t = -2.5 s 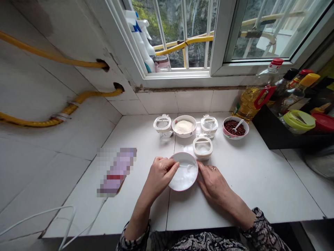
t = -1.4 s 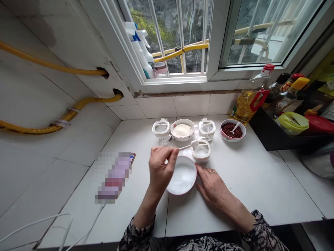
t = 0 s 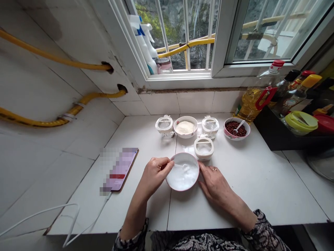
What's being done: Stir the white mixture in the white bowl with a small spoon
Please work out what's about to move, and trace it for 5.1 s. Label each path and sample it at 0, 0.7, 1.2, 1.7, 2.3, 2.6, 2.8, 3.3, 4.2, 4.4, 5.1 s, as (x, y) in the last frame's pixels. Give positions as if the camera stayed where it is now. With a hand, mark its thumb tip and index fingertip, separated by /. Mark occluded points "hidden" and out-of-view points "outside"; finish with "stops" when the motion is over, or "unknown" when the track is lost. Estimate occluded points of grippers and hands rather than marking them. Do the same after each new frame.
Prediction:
small white plastic spoon: (178, 165) (181, 168) (179, 166) (183, 147) (178, 159) (180, 165) (179, 165) (180, 166) (190, 147) (184, 149) (184, 165)
left hand: (172, 161)/(168, 174) (177, 164)/(171, 177) (172, 161)/(167, 172) (175, 146)/(175, 156) (173, 157)/(170, 167) (176, 162)/(168, 174) (175, 161)/(168, 174) (176, 160)/(169, 172) (183, 149)/(183, 155) (173, 150)/(174, 158) (180, 162)/(176, 174)

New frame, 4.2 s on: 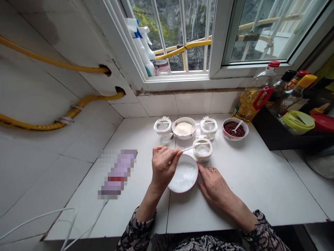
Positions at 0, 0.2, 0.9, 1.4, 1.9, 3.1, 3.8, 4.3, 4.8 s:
small white plastic spoon: (189, 148) (182, 151) (182, 166) (179, 165) (182, 150) (182, 169) (179, 162) (193, 152) (181, 164)
left hand: (182, 150)/(182, 156) (171, 151)/(173, 160) (179, 163)/(175, 175) (173, 161)/(168, 171) (172, 150)/(173, 159) (178, 164)/(173, 176) (172, 158)/(168, 168) (186, 152)/(186, 158) (175, 161)/(173, 171)

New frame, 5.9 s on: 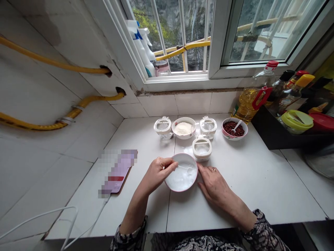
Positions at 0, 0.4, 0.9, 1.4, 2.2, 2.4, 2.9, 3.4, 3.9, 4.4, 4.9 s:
small white plastic spoon: (181, 167) (181, 165) (181, 165) (181, 165) (180, 165) (180, 166) (180, 164) (178, 158) (188, 148) (181, 165) (180, 166)
left hand: (178, 163)/(172, 174) (176, 161)/(169, 172) (176, 160)/(170, 171) (176, 161)/(170, 172) (176, 161)/(170, 172) (176, 161)/(170, 172) (174, 160)/(170, 171) (172, 155)/(170, 165) (180, 152)/(180, 158) (178, 162)/(173, 174) (175, 162)/(171, 174)

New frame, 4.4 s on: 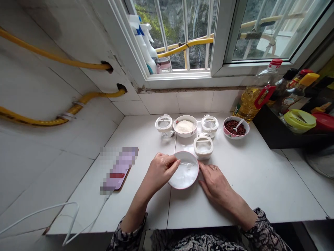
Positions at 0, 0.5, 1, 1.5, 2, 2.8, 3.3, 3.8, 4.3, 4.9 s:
small white plastic spoon: (183, 163) (181, 164) (179, 163) (186, 144) (181, 148) (182, 163) (182, 163) (187, 144) (181, 153) (183, 162)
left hand: (179, 160)/(174, 171) (177, 160)/(172, 171) (173, 159)/(167, 170) (177, 145)/(178, 151) (172, 149)/(174, 157) (177, 159)/(172, 172) (178, 159)/(173, 171) (179, 145)/(180, 150) (175, 152)/(175, 161) (178, 158)/(176, 168)

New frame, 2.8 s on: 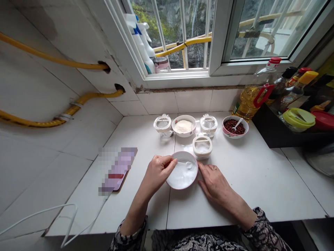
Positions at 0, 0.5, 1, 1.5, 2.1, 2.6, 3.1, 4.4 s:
small white plastic spoon: (181, 163) (181, 163) (185, 144) (180, 153) (182, 162) (183, 163) (179, 161) (173, 160)
left hand: (176, 159)/(171, 172) (177, 159)/(172, 171) (177, 145)/(179, 150) (174, 152)/(173, 161) (177, 158)/(175, 168) (178, 160)/(175, 170) (174, 157)/(169, 167) (163, 159)/(163, 168)

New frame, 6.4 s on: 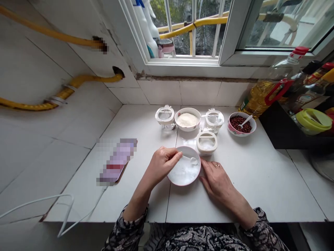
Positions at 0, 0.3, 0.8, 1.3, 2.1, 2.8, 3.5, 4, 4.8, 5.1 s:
small white plastic spoon: (185, 158) (182, 158) (193, 138) (178, 154) (185, 164) (185, 145) (180, 154) (188, 161) (184, 150) (200, 143)
left hand: (181, 152)/(176, 165) (177, 153)/(171, 164) (183, 139)/(184, 147) (172, 151)/(170, 163) (179, 158)/(177, 171) (175, 143)/(175, 153) (173, 151)/(172, 163) (182, 157)/(175, 172) (177, 146)/(175, 158) (194, 144)/(192, 150)

